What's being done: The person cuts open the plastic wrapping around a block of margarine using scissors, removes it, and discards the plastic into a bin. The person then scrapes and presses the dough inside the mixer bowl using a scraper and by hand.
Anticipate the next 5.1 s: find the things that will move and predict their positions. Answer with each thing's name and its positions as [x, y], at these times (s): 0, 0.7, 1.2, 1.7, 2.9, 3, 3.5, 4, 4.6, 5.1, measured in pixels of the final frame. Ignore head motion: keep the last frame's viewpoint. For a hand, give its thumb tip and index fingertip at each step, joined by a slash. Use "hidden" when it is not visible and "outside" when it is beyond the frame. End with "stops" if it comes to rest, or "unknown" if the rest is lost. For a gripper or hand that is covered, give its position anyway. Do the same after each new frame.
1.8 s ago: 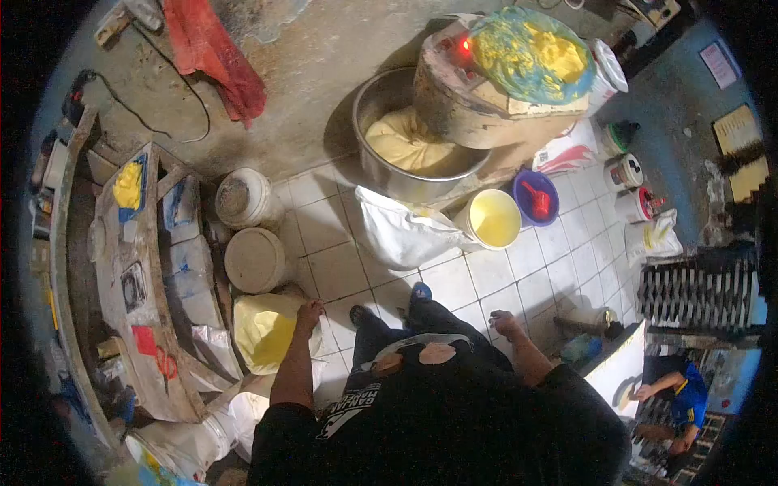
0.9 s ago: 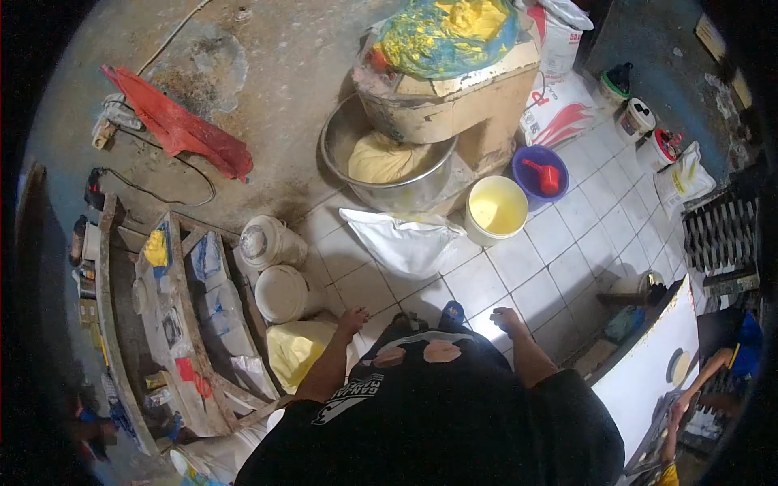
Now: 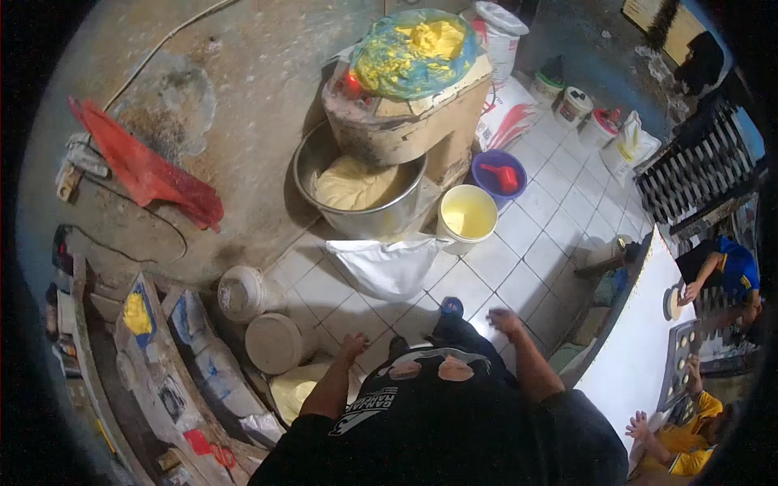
crumpled blue-green bag of leftover margarine: [413, 52] [413, 52] [421, 35] [414, 42] [447, 36] [450, 34] [454, 32] [451, 32] [454, 24] [471, 21]
left hand: [366, 334]/[368, 336] [439, 187]/[439, 181] [463, 67]/[455, 58] [417, 48]/[406, 49] [427, 28]/[423, 25] [420, 17]/[420, 18] [422, 2]/[427, 2] [435, 29]/[433, 29] [432, 20]/[431, 17] [452, 21]/[448, 22]
right hand: [489, 316]/[487, 313] [464, 66]/[448, 68] [467, 8]/[452, 13] [466, 37]/[475, 21] [491, 36]/[497, 28] [490, 39]/[493, 34] [484, 38]/[488, 30] [483, 40]/[490, 32] [483, 35]/[490, 18] [488, 33]/[491, 21]

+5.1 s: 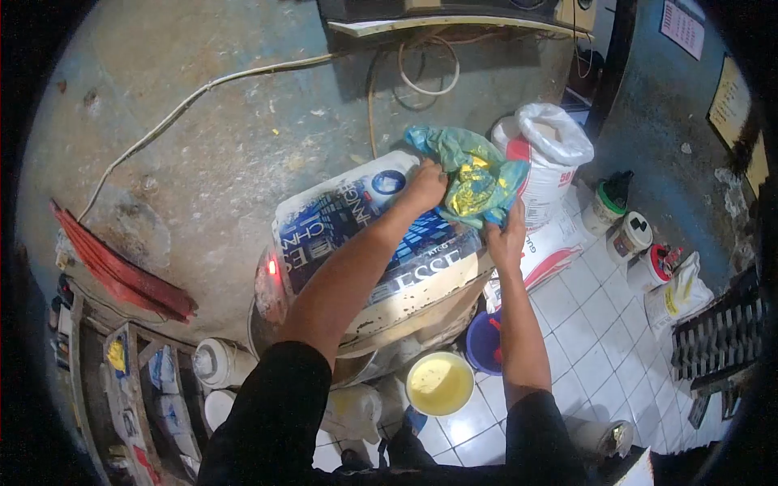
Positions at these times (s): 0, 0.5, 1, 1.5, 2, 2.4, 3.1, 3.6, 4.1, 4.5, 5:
left hand: [443, 174]/[441, 172] [255, 310]/[256, 270] [242, 483]/[245, 480] outside/[263, 485] [249, 452]/[252, 448] [248, 419]/[254, 416] [258, 427]/[262, 426] [269, 448]/[273, 449] [314, 467]/[315, 466] outside/[347, 484] outside
right hand: [493, 217]/[507, 189] [497, 377]/[495, 374] outside [371, 460]/[372, 457] [373, 476]/[373, 479] outside outside outside outside outside outside

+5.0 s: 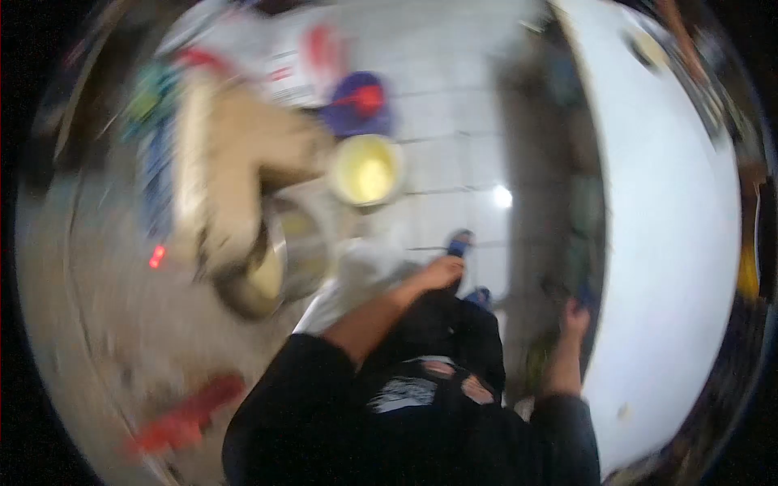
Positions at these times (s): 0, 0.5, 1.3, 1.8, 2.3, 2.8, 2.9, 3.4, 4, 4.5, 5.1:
large wrapped margarine block: [579, 268] [579, 268] [570, 260] [542, 255] [543, 263] [496, 264] [483, 265] [474, 249] [468, 245] [465, 239] [476, 266]
blue plastic wrapping: [584, 301] [582, 295] [570, 276] [552, 253] [549, 262] [540, 267] [526, 264] [493, 245] [474, 240] [463, 230] [486, 265]
white sheet: [597, 230] [597, 230] [597, 230] [597, 230] [597, 230] [597, 230] [597, 230] [585, 234] [600, 271] stops
left hand: [461, 270]/[463, 268] [536, 281]/[549, 268] [566, 281]/[566, 283] [537, 252]/[537, 252] [528, 251]/[531, 249] [532, 268]/[526, 274] [508, 264]/[505, 267] [457, 250]/[457, 248] [438, 229]/[438, 227] [442, 222]/[443, 220] [460, 254]/[460, 244]
right hand: [568, 299]/[576, 307] [577, 300]/[571, 303] [551, 282]/[547, 284] [558, 287]/[567, 291] [573, 290]/[575, 293] [559, 267]/[555, 268] [552, 269]/[546, 267] [558, 264]/[552, 264] [519, 271]/[536, 266] [486, 245]/[486, 245] [528, 262]/[523, 263]

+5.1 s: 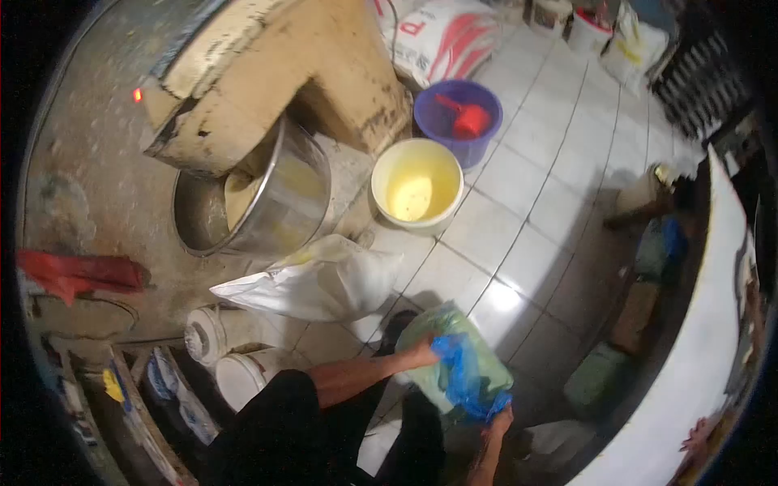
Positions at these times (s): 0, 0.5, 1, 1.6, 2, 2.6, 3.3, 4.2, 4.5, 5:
large wrapped margarine block: [452, 362] [277, 455] hidden hidden outside outside stops
blue plastic wrapping: [467, 377] [362, 374] hidden hidden hidden hidden hidden hidden hidden hidden
left hand: [452, 350]/[460, 340] [155, 372]/[147, 341] unknown

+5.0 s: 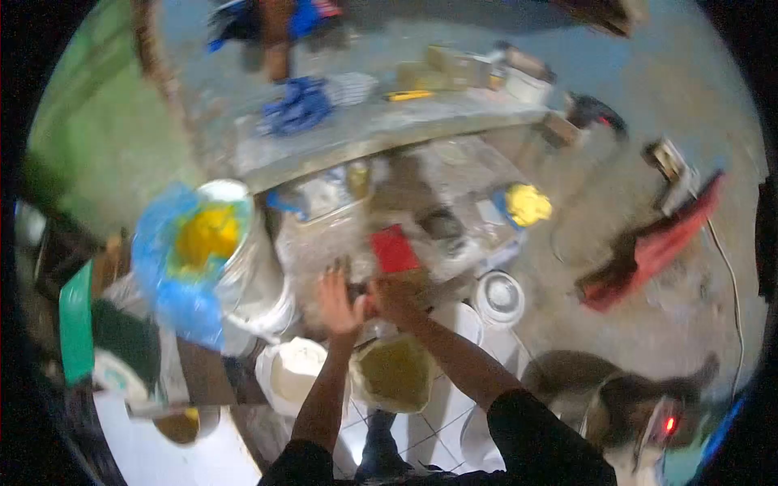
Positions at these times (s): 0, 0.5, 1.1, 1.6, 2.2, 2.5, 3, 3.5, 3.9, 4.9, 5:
red-handled scissors: [368, 293] [514, 455] outside outside hidden hidden hidden hidden hidden hidden hidden
left hand: [362, 295]/[338, 273] [500, 310]/[495, 286] unknown
right hand: [374, 296]/[371, 285] [515, 458]/[514, 453] outside outside unknown

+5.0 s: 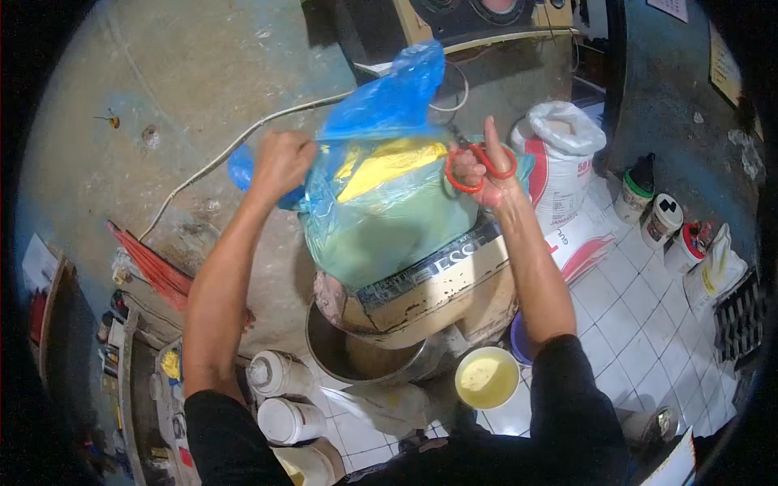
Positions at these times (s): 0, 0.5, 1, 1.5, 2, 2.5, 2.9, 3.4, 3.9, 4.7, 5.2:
blue plastic wrapping: [374, 112] [361, 112] [360, 117] [367, 118] [377, 125] [380, 113] [354, 116] [285, 128] [237, 158] [292, 267] [241, 185]
red-handled scissors: [475, 160] [511, 162] [465, 139] [437, 122] [436, 115] [436, 123] [427, 114] [396, 119] [364, 134] [381, 168] [394, 194]
left hand: [308, 145]/[301, 150] [409, 144]/[429, 126] [413, 115]/[414, 110] [360, 107]/[362, 98] [390, 118]/[380, 107] [365, 105]/[373, 95] [345, 93]/[351, 78] [256, 97]/[265, 70] [179, 110]/[185, 99] [262, 261]/[281, 253] [218, 189]/[233, 171]
right hand: [492, 119]/[459, 146] [494, 161]/[509, 137] [450, 150]/[471, 123] [434, 132]/[441, 109] [443, 129]/[442, 101] [434, 123]/[431, 108] [425, 116]/[421, 108] [393, 125]/[380, 111] [366, 151]/[352, 127] [368, 177]/[370, 150] [386, 225]/[380, 181]

